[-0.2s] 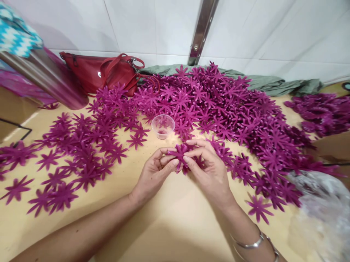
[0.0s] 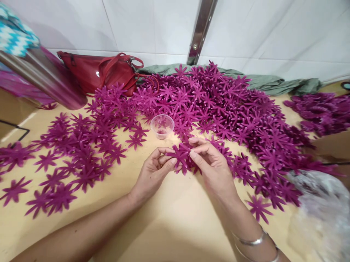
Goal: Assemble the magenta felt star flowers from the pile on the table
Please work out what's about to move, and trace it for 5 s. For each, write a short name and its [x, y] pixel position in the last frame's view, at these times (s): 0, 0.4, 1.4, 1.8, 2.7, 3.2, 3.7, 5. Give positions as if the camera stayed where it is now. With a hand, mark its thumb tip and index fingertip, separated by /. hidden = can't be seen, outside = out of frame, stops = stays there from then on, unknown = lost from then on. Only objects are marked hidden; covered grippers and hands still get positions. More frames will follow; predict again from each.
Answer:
magenta felt flower stack: [179, 155] [176, 152] [173, 151] [173, 148] [170, 150] [170, 149] [169, 149] [176, 155]
magenta felt star flower: hidden [207, 151] [201, 140] [196, 148] [202, 149] [211, 150] hidden hidden
left hand: [178, 159]/[174, 154] [176, 156]/[171, 151] [169, 154]/[164, 142] [171, 155]/[172, 146] [169, 152]/[169, 157] [169, 153]/[169, 155] [169, 153]/[168, 154] [176, 157]/[174, 161]
right hand: [191, 151]/[192, 154] [198, 148]/[198, 140] [220, 135]/[202, 140] [191, 149]/[192, 154] [199, 144]/[197, 149] [195, 146]/[198, 140] [198, 146]/[198, 146] [180, 162]/[191, 164]

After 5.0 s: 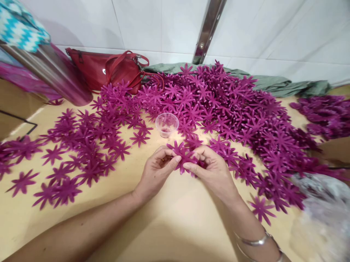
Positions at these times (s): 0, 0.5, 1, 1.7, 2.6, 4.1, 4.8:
magenta felt flower stack: [180, 154] [171, 144] [170, 144] [179, 152] [181, 156] [183, 155] [177, 153]
left hand: [180, 155]/[178, 159] [170, 153]/[174, 146] [176, 156]/[177, 147] [184, 161]/[182, 154] [181, 160]/[171, 148] [186, 161]/[184, 155] [178, 153]/[174, 148]
right hand: [184, 160]/[195, 162] [199, 151]/[205, 152] [202, 150]/[207, 155] [185, 146]/[191, 149] [184, 157]/[186, 149] [189, 154]/[187, 159] [203, 148]/[201, 148]

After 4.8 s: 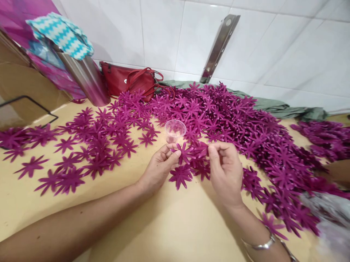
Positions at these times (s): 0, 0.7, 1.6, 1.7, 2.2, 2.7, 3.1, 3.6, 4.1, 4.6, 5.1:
magenta felt flower stack: [183, 153] [186, 155] [186, 153] [186, 153] [188, 153] [183, 151] [182, 150] [176, 147] [181, 150] [181, 150] [187, 153]
left hand: [186, 151]/[181, 149] [190, 158]/[188, 157] [184, 152]/[180, 159] [183, 151]/[178, 158] [188, 155]/[184, 160] [184, 151]/[175, 156] [182, 150]/[176, 155] [175, 146]/[169, 152] [181, 150]/[174, 155] [180, 150]/[174, 156] [189, 155]/[184, 159]
right hand: [209, 149]/[206, 150] [192, 155]/[189, 156] [214, 143]/[211, 149] [213, 144]/[211, 145] [194, 154]/[192, 157] [212, 142]/[212, 146] [200, 148]/[199, 141] [216, 140]/[213, 149] [202, 149]/[203, 142] [208, 148]/[208, 142] [194, 154]/[192, 158]

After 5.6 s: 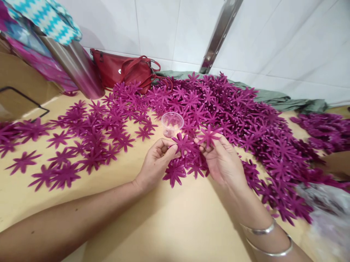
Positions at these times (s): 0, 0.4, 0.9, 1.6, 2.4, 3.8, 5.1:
magenta felt star flower: hidden hidden hidden hidden [213, 136] [197, 142] [203, 151]
left hand: [181, 145]/[175, 150] [179, 144]/[174, 148] [188, 151]/[183, 151] [185, 149]/[181, 151] [175, 145]/[172, 147] [181, 147]/[174, 150] [188, 151]/[184, 152]
right hand: [212, 134]/[210, 137] [202, 138]/[205, 131] [189, 148]/[187, 149] [191, 148]/[189, 154] [219, 130]/[209, 134] [201, 140]/[203, 146] [187, 148]/[198, 155]

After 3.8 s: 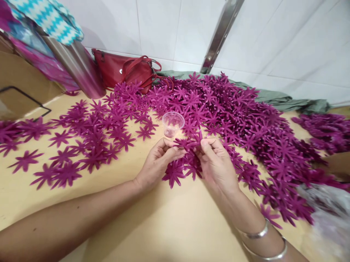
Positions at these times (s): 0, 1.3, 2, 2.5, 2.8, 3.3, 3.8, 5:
magenta felt flower stack: [182, 146] [187, 147] [178, 142] [178, 140] [180, 141] [186, 148] [187, 145] [187, 148]
magenta felt star flower: [197, 142] [203, 151] [208, 149] [207, 139] [211, 143] [219, 147] hidden hidden
left hand: [182, 146]/[175, 150] [189, 151]/[185, 152] [182, 148]/[185, 143] [181, 146]/[181, 141] [181, 145]/[182, 141] [186, 150]/[181, 153] [184, 147]/[184, 143] [188, 149]/[182, 154]
right hand: [202, 140]/[204, 146] [188, 148]/[199, 155] [209, 133]/[204, 133] [201, 138]/[201, 135] [200, 139]/[203, 146] [207, 135]/[211, 152] [189, 148]/[193, 141] [192, 143]/[192, 147]

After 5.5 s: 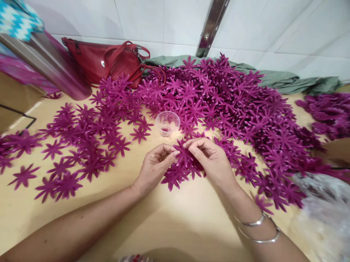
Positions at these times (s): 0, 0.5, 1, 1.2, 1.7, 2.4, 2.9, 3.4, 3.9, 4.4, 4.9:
magenta felt flower stack: [183, 151] [181, 149] [179, 148] [179, 147] [178, 145] [182, 151] [176, 148] [181, 149] [179, 151] [182, 150] [179, 147]
left hand: [181, 152]/[177, 156] [181, 151]/[176, 154] [175, 149]/[170, 145] [175, 149]/[169, 141] [177, 150]/[179, 144] [180, 152]/[179, 153] [179, 149]/[177, 151] [178, 149]/[173, 145] [180, 151]/[168, 144] [181, 152]/[171, 143] [172, 148]/[175, 146]
right hand: [186, 148]/[187, 150] [196, 141]/[198, 147] [219, 128]/[205, 128] [201, 137]/[202, 131] [192, 143]/[198, 146] [184, 149]/[193, 153] [204, 142]/[199, 138] [203, 139]/[204, 138] [180, 153]/[181, 154] [205, 137]/[206, 141] [228, 134]/[209, 132]

